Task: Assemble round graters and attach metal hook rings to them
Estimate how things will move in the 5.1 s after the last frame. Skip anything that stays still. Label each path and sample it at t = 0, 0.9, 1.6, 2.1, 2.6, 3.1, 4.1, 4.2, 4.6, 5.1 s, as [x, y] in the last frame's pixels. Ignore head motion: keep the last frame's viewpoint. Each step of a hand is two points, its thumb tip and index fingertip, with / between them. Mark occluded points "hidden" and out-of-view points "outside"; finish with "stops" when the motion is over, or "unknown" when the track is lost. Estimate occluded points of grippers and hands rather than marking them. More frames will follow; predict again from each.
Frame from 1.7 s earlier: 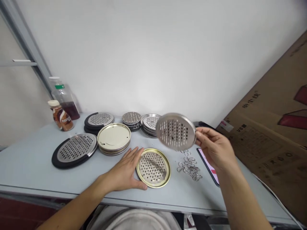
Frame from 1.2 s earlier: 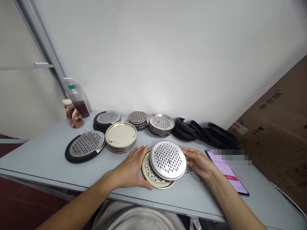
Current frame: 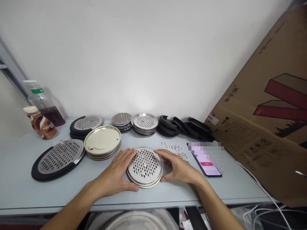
black round plastic holder: [199, 124] [199, 124] [199, 124] [199, 124] [199, 124] [199, 124] [199, 124] [199, 124] [204, 117] [171, 135]
left hand: [138, 189]/[138, 151] [140, 188]/[140, 151] [138, 191]/[142, 157] unknown
right hand: [162, 182]/[154, 151] [162, 187]/[154, 154] [160, 188]/[152, 157] [159, 188]/[152, 156] [159, 190]/[151, 157] [160, 188]/[151, 156] [192, 124]/[194, 124] [195, 123]/[194, 126] [206, 115]/[203, 117] [186, 125]/[181, 123]

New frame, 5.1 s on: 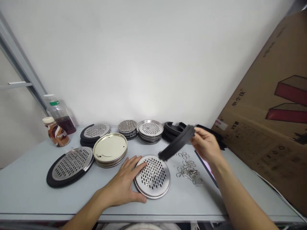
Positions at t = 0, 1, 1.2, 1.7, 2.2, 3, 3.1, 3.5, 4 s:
silver perforated grater disc: [152, 176] [152, 176] [152, 176] [152, 176] [149, 169] [147, 170] [147, 171] [149, 170] [150, 170]
black round plastic holder: [177, 142] [150, 159] [154, 154] [185, 156] [168, 165] [159, 171] [158, 171] [157, 171] [155, 171]
left hand: [145, 204]/[146, 162] [146, 176]/[156, 166] [148, 180]/[149, 158] [145, 201]/[149, 168] [141, 189]/[146, 163] [146, 192]/[148, 164] [146, 191]/[148, 164] [148, 191]/[150, 163] [150, 193]/[150, 163]
right hand: [192, 131]/[187, 130] [164, 157]/[158, 141] [173, 146]/[169, 136] [193, 143]/[187, 138] [174, 150]/[169, 145] [168, 195]/[157, 150] [168, 194]/[157, 151] [166, 194]/[156, 151] [162, 193]/[155, 150]

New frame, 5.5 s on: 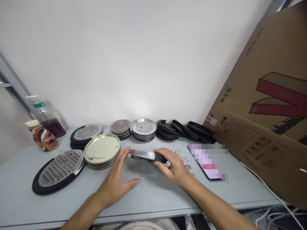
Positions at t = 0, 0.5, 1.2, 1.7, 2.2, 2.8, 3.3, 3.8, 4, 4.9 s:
black round plastic holder: [151, 157] [147, 166] [146, 170] [143, 173] stops
left hand: [136, 177]/[129, 149] [132, 183]/[134, 154] [138, 200]/[139, 159] [137, 202]/[138, 160] [136, 199]/[138, 159] [136, 198]/[139, 160] [134, 194]/[138, 160] [133, 194]/[139, 160] [134, 196]/[138, 160] [137, 201]/[138, 160]
right hand: [156, 162]/[154, 152] [154, 158]/[156, 158] [159, 195]/[150, 156] [155, 200]/[147, 159] [156, 199]/[147, 158] [151, 205]/[148, 163] [178, 172]/[174, 174] [169, 167]/[168, 170] [168, 157]/[166, 160] [170, 153]/[169, 156]

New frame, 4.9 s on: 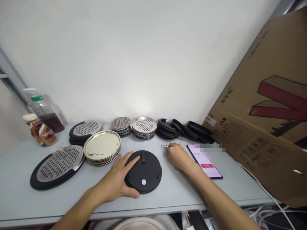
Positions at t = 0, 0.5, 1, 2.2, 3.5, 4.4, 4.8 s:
small metal hook ring: [166, 148] [162, 146] [139, 158] [138, 161] [139, 164] [139, 165] [138, 162]
left hand: [137, 197]/[139, 157] [139, 197]/[139, 157] [137, 162]/[140, 160] [136, 161]/[138, 158] [139, 167]/[140, 162] [140, 167]/[143, 161] [135, 164]/[138, 156]
right hand: [170, 151]/[169, 154] [163, 150]/[161, 153] [139, 161]/[137, 164] [142, 162]/[136, 165] [141, 165]/[141, 172] [141, 164]/[146, 176] [141, 163]/[139, 168]

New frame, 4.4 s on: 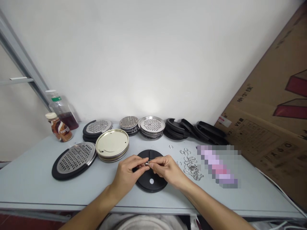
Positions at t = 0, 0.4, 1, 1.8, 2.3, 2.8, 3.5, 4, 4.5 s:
black round plastic holder: [151, 171] [151, 171] [151, 171] [151, 177] [150, 180] stops
small metal hook ring: [147, 164] [145, 161] [151, 166] [151, 162] [151, 154] stops
left hand: [148, 166]/[150, 160] [143, 163]/[146, 155] [146, 165]/[150, 165] [148, 161]/[154, 162] [147, 154]/[151, 154] [146, 155]/[150, 155] [145, 157]/[153, 153] [146, 158]/[153, 156] [146, 158]/[153, 159]
right hand: [149, 164]/[154, 175] [149, 162]/[147, 167] [147, 170]/[147, 156] [157, 162]/[152, 163] [157, 156]/[152, 156] [156, 157]/[148, 155] stops

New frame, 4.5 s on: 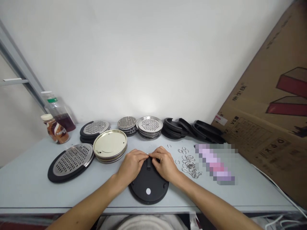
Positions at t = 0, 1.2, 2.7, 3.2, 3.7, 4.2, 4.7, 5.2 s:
left hand: [144, 158]/[151, 159] [144, 157]/[151, 155] [146, 157]/[153, 156] [146, 157]/[154, 156] [145, 157]/[154, 156] [148, 194]/[150, 161] [141, 210]/[146, 168] [142, 205]/[146, 168]
right hand: [154, 158]/[146, 157] [155, 157]/[146, 156] [155, 158]/[150, 159] [156, 157]/[152, 159] [157, 158]/[153, 158] [156, 186]/[152, 155] [155, 211]/[151, 166] [154, 208]/[152, 166]

